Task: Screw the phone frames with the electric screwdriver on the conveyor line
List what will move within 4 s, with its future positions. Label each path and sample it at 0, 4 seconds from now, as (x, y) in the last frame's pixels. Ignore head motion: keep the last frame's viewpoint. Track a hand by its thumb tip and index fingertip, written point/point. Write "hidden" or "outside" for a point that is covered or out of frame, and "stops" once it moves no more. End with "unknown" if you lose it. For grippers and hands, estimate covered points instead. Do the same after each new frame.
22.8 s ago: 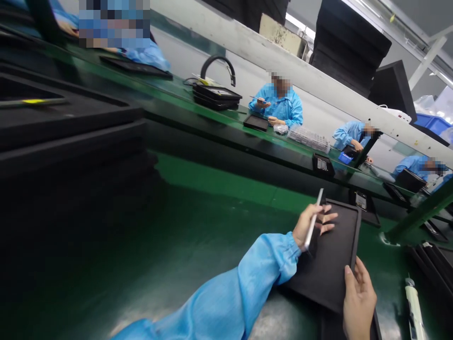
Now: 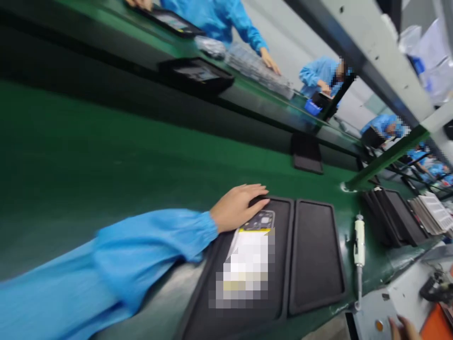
cream electric screwdriver: (360, 242) (315, 273)
black foam tray: (244, 274) (202, 321)
left hand: (268, 200)/(266, 194) (194, 237)/(206, 195)
right hand: (380, 294)/(382, 281) (278, 266)/(293, 239)

